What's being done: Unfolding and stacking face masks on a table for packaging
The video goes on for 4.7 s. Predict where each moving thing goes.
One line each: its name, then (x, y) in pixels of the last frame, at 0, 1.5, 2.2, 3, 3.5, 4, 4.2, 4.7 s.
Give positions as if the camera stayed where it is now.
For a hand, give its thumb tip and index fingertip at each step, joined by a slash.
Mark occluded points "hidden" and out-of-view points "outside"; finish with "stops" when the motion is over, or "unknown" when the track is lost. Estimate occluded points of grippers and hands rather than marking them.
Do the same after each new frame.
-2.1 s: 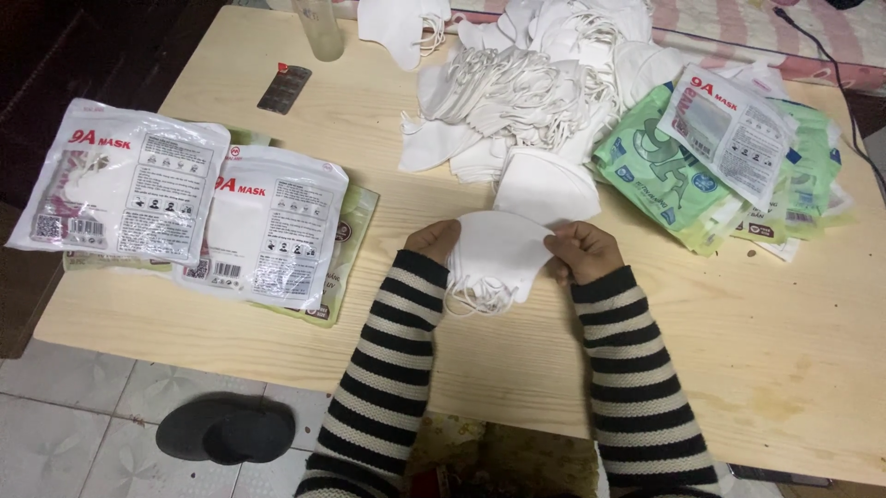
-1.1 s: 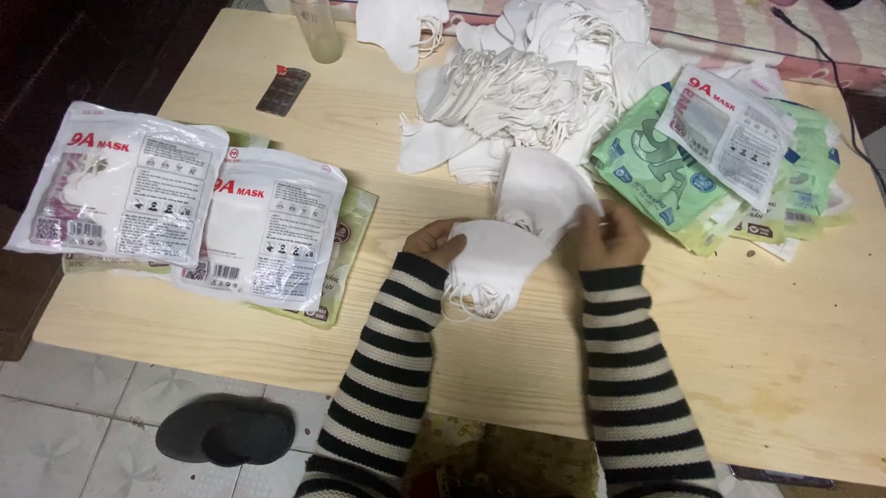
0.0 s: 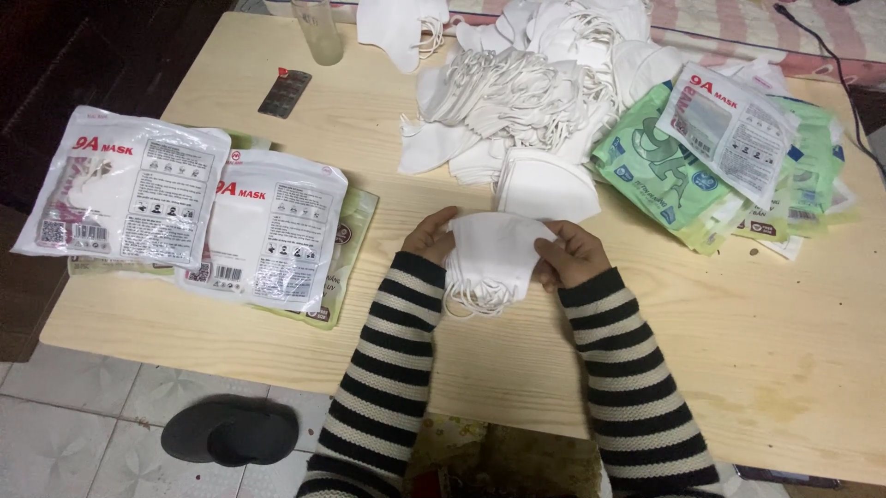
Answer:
white face mask: (545, 185) (542, 197) (531, 226) hidden hidden hidden hidden hidden
white face mask: hidden hidden hidden (536, 194) (540, 198) (563, 189) (529, 225) (497, 246)
left hand: (458, 230)/(452, 210) (465, 242)/(477, 234) (458, 216)/(474, 228) (463, 237)/(465, 242) (464, 233)/(469, 235) (461, 232)/(463, 224) (457, 225)/(461, 219) (459, 228)/(462, 216)
right hand: (536, 242)/(533, 231) (579, 216)/(586, 211) (585, 214)/(584, 209) (567, 222)/(580, 208) (570, 223)/(593, 200) (620, 210)/(625, 207) (577, 219)/(583, 216) (542, 237)/(545, 232)

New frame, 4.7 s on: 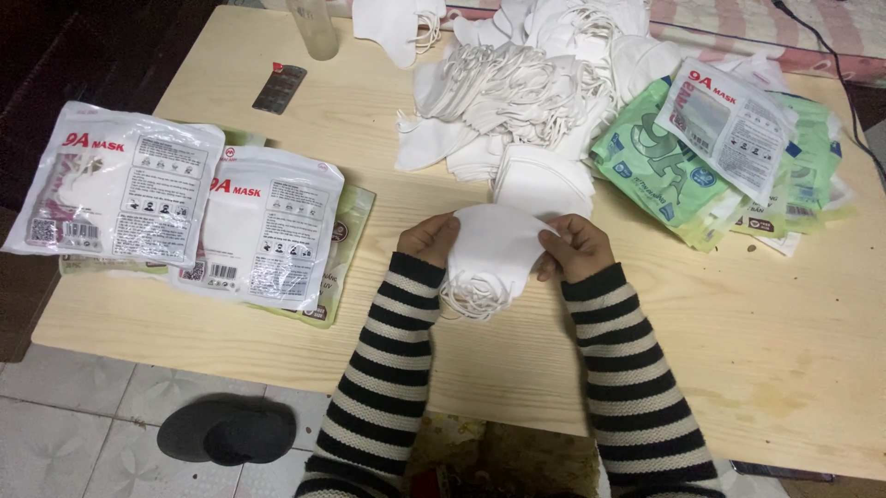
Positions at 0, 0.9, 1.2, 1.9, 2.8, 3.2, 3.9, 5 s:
white face mask: (543, 183) (542, 193) (567, 192) (495, 245) (505, 250) (491, 243) hidden hidden
left hand: (457, 225)/(460, 213) (455, 227)/(463, 223) (456, 229)/(463, 227) (448, 221)/(452, 216) (451, 218)/(446, 215) (446, 217)/(450, 216) (453, 231)/(444, 202) (463, 227)/(464, 225)
right hand: (541, 233)/(544, 228) (584, 208)/(589, 208) (622, 204)/(629, 197) (535, 237)/(543, 230) (551, 235)/(552, 228) (533, 232)/(536, 230) (559, 218)/(586, 197) (563, 216)/(584, 200)

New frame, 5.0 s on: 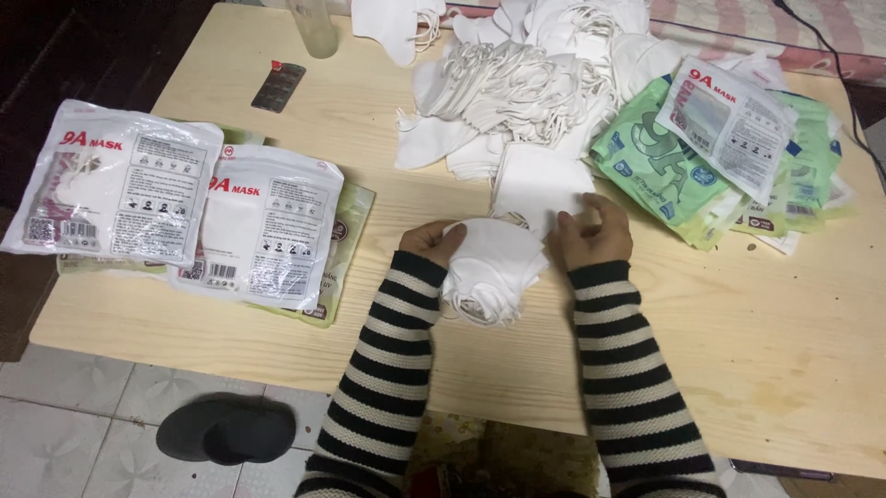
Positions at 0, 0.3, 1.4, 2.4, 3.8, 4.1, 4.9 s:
white face mask: (537, 183) (540, 187) (497, 245) hidden hidden hidden hidden
white face mask: hidden hidden (542, 179) (538, 185) (497, 243) hidden hidden
white face mask: hidden hidden hidden hidden (538, 179) (533, 182) (499, 239)
left hand: (462, 227)/(464, 225) (468, 231)/(465, 227) (463, 223)/(464, 218) (465, 224)/(466, 220) (463, 226)/(460, 223) (458, 226)/(459, 225) (452, 215)/(452, 210)
right hand: (563, 215)/(584, 200) (565, 214)/(592, 195) (538, 238)/(543, 236) (573, 198)/(578, 193) (560, 210)/(591, 178) (568, 204)/(573, 200) (546, 232)/(551, 229)

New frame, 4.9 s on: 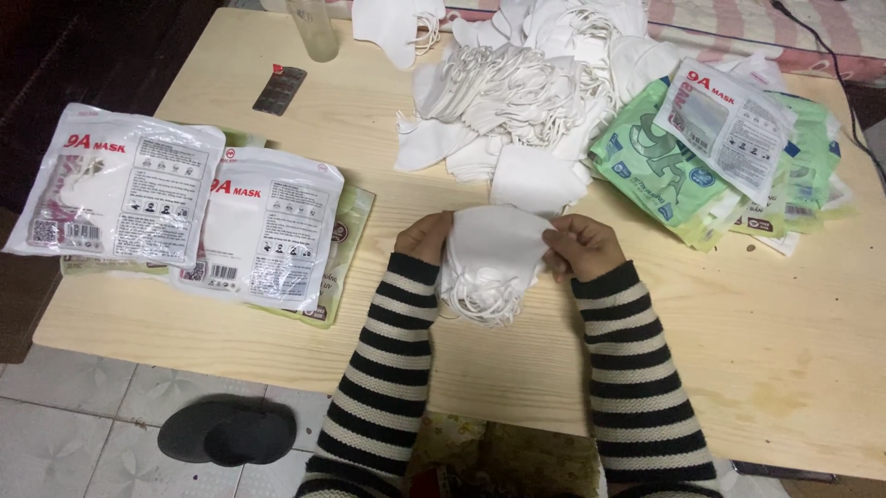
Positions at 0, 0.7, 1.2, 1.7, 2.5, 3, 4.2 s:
thick stack of white masks: (490, 266) (491, 262) (490, 264) (489, 269) (482, 268) (530, 194) (517, 189)
thin stack of white masks: hidden hidden hidden hidden (426, 201) (477, 237) (486, 249)
white face mask: (536, 180) (527, 184) (551, 180) (496, 240) hidden hidden hidden
left hand: (451, 217)/(452, 212) (458, 224)/(453, 218) (454, 228)/(453, 209) (458, 230)/(456, 226) (374, 196)/(391, 187) (437, 216)/(445, 211) (440, 220)/(446, 210)
right hand: (545, 234)/(550, 230) (560, 204)/(573, 191) (611, 196)/(609, 196) (542, 230)/(540, 223) (486, 272)/(509, 214) (563, 191)/(584, 162) (531, 227)/(528, 225)

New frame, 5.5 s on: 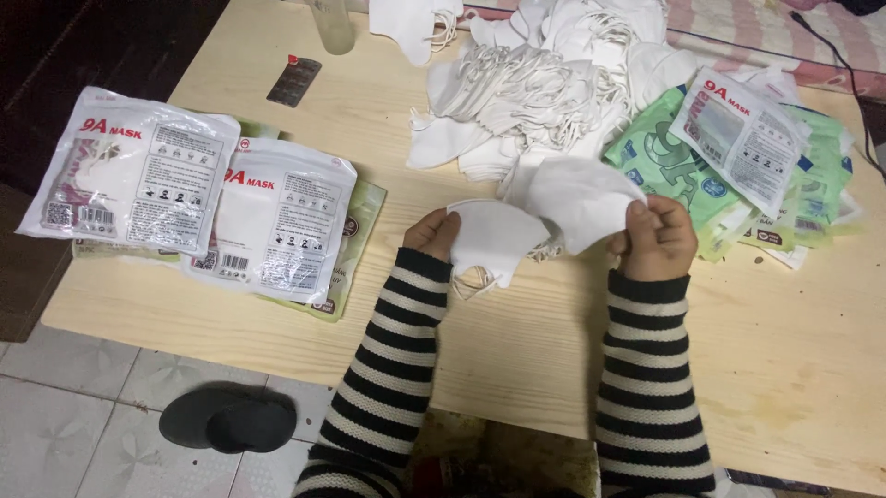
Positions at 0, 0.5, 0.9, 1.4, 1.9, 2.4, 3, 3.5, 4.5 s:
white face mask: (581, 199) (578, 239) (513, 245) (506, 241) hidden hidden hidden hidden hidden
white face mask: hidden hidden hidden (563, 183) (563, 183) (562, 185) (560, 188) (585, 190) (501, 237)
right hand: (636, 206)/(643, 203) (620, 217)/(610, 217) (556, 224)/(560, 217) (543, 228)/(548, 225) (590, 209)/(597, 203) (597, 198)/(614, 183) (589, 208)/(588, 214) (617, 204)/(615, 200) (589, 205)/(594, 200)

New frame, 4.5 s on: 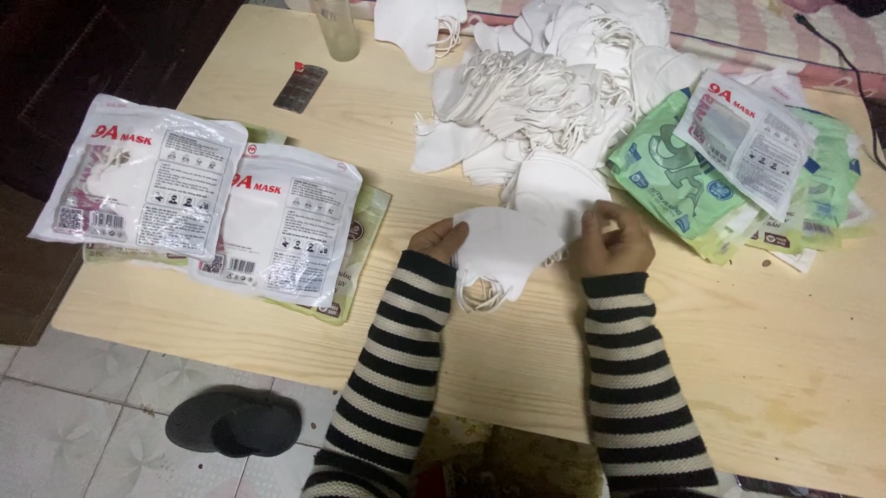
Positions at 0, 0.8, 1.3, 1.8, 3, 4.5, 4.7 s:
thin stack of white masks: (501, 250) (504, 255) (504, 256) (502, 256) (497, 254) (491, 271) (488, 240)
white face mask: (561, 188) (562, 192) (559, 198) (564, 200) (500, 246) hidden hidden
white face mask: hidden hidden hidden hidden (565, 190) (554, 223) (490, 230)
left hand: (471, 222)/(474, 218) (476, 226)/(480, 223) (477, 227)/(482, 224) (475, 224)/(479, 224) (471, 223)/(470, 217) (464, 245)/(470, 232) (453, 229)/(454, 226)
right hand: (593, 210)/(598, 204) (580, 217)/(606, 194) (585, 221)/(597, 210) (596, 209)/(607, 209) (538, 249)/(536, 226) (615, 212)/(629, 204) (533, 208)/(539, 194)

